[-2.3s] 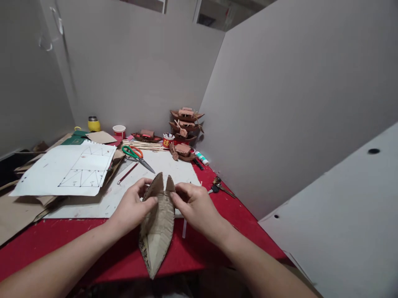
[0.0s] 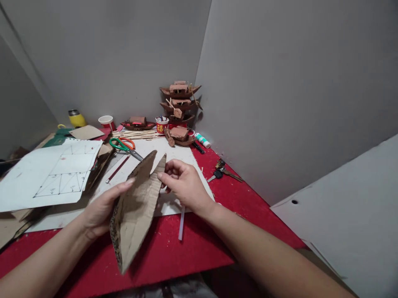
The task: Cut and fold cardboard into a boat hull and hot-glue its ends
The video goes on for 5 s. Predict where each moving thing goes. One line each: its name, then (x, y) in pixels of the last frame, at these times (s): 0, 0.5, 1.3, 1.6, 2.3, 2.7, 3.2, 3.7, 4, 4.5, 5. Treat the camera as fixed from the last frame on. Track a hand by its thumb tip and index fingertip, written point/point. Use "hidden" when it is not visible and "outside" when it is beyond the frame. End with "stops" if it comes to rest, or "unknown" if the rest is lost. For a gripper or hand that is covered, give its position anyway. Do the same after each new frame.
cardboard boat hull: (136, 212) (137, 231) (139, 231) (145, 242) (138, 251) (135, 253) (133, 257) (139, 256) (141, 258) (144, 260) (143, 265)
left hand: (137, 182)/(150, 181) (150, 203)/(159, 195) (149, 202)/(157, 190) (143, 185)/(143, 178) (145, 196)/(147, 199) (143, 195)/(145, 198) (141, 197)/(143, 198) (141, 191)/(149, 200) (141, 190)/(151, 202) (143, 192)/(151, 205) (134, 187)/(141, 208)
right hand: (159, 175)/(162, 175) (157, 189)/(158, 193) (159, 175)/(163, 188) (155, 184)/(165, 196) (151, 202)/(159, 213) (150, 202)/(160, 211) (147, 204)/(158, 213) (147, 207)/(157, 217) (147, 213)/(153, 223) (146, 218)/(153, 227) (142, 222)/(153, 232)

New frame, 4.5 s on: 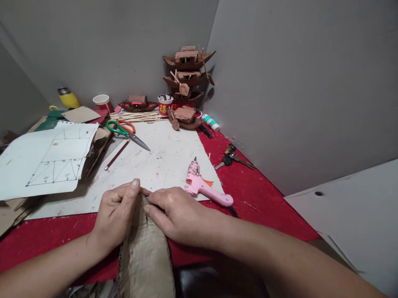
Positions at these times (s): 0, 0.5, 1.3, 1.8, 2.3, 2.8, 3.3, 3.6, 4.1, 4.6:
cardboard boat hull: (146, 256) (144, 262) (142, 269) (142, 272) (138, 249) (133, 245) (135, 241) stops
left hand: (142, 183)/(152, 196) (132, 178)/(141, 200) (128, 176)/(141, 187) (130, 175)/(145, 182) (154, 196)/(159, 185) (147, 189)/(157, 188) (145, 187)/(155, 188) (145, 188)/(155, 187) stops
right hand: (147, 210)/(154, 218) (142, 214)/(155, 225) (141, 212)/(138, 210) (148, 216)/(139, 214) (160, 185)/(156, 182) (154, 185)/(151, 170) (154, 189)/(157, 200) (153, 187)/(157, 199) (153, 187)/(158, 199) (150, 188)/(157, 199)

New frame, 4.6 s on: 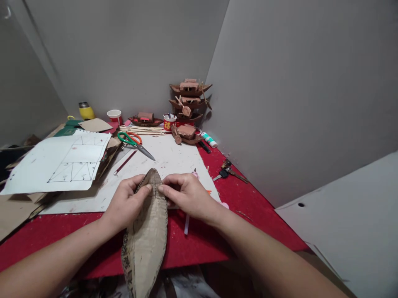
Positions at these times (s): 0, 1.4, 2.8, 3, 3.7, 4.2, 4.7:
cardboard boat hull: (146, 234) (136, 242) hidden (56, 249) (132, 237) stops
pink hot glue gun: (197, 178) (197, 195) (186, 226) (197, 222) (171, 228) (163, 222) (164, 223)
left hand: (154, 186)/(160, 186) (144, 168)/(153, 184) unknown
right hand: (159, 188)/(164, 198) (197, 192)/(200, 189) (169, 250)/(161, 238) (178, 244)/(157, 220) (156, 231)/(170, 229) (156, 222)/(164, 223) (161, 224)/(168, 228)

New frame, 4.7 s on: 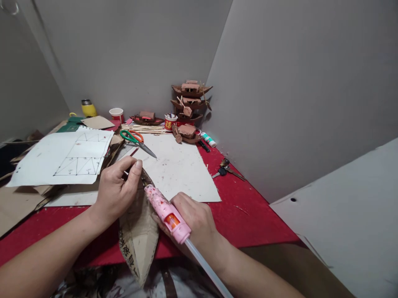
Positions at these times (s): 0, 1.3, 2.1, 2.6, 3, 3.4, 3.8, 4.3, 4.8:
cardboard boat hull: (139, 226) (137, 229) (151, 226) (155, 233) (154, 237) (152, 239) (151, 241) (151, 247) (150, 237)
pink hot glue gun: (168, 214) (198, 192) (194, 191) stops
left hand: (141, 165)/(141, 174) (140, 167)/(140, 178) (111, 153)/(135, 160) (151, 178)/(153, 182) (153, 185)/(156, 186) (156, 185)/(159, 189) (156, 185)/(159, 190) (157, 189)/(161, 193) (147, 175)/(146, 176)
right hand: (164, 215)/(171, 219) (200, 194)/(202, 189) (169, 189)/(173, 203) (170, 193)/(174, 206) (168, 189)/(162, 189) (167, 190)/(164, 201) (165, 189)/(163, 199) (166, 188)/(160, 192) (167, 188)/(162, 184)

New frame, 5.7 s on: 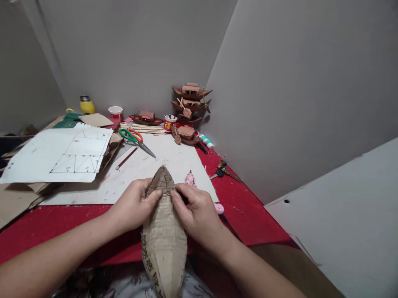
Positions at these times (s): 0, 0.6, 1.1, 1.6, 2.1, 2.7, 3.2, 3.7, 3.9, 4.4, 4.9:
cardboard boat hull: (164, 232) (164, 232) (166, 231) (166, 230) (164, 225) (168, 203) (160, 196) (143, 188) (144, 182) (144, 178) (147, 179)
left hand: (166, 191)/(167, 198) (163, 189)/(165, 199) (164, 189)/(168, 192) (162, 188)/(168, 192) (162, 187)/(168, 185) (154, 169)/(177, 178) (144, 166)/(169, 177) (135, 153)/(152, 163) (140, 151)/(154, 160) (132, 146)/(139, 150) (141, 156)/(139, 143)
right hand: (173, 191)/(177, 205) (169, 191)/(170, 204) (171, 189)/(171, 193) (171, 188)/(166, 194) (169, 179)/(166, 185) (171, 160)/(173, 170) unknown

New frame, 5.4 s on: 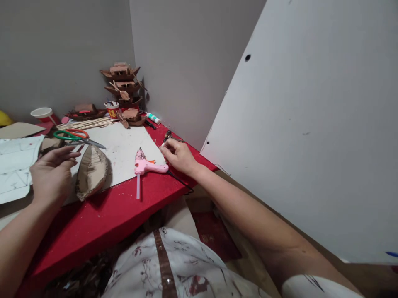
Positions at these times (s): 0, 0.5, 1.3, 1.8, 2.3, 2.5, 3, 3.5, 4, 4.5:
left hand: (80, 160)/(76, 147) (81, 161)/(79, 150) (86, 159)/(82, 146) (75, 159)/(74, 150) (80, 159)/(79, 152) (80, 158)/(79, 153) (87, 160)/(86, 155) (66, 155)/(68, 152) (68, 155)/(69, 155) (53, 155)/(60, 164)
right hand: (161, 148)/(166, 153) (160, 154)/(165, 158) (161, 155)/(165, 159) (159, 157)/(164, 162) (158, 160)/(163, 164) (158, 159)/(163, 164) (162, 144)/(166, 151) (126, 129)/(136, 142) (130, 137)/(140, 150) (129, 143)/(137, 151)

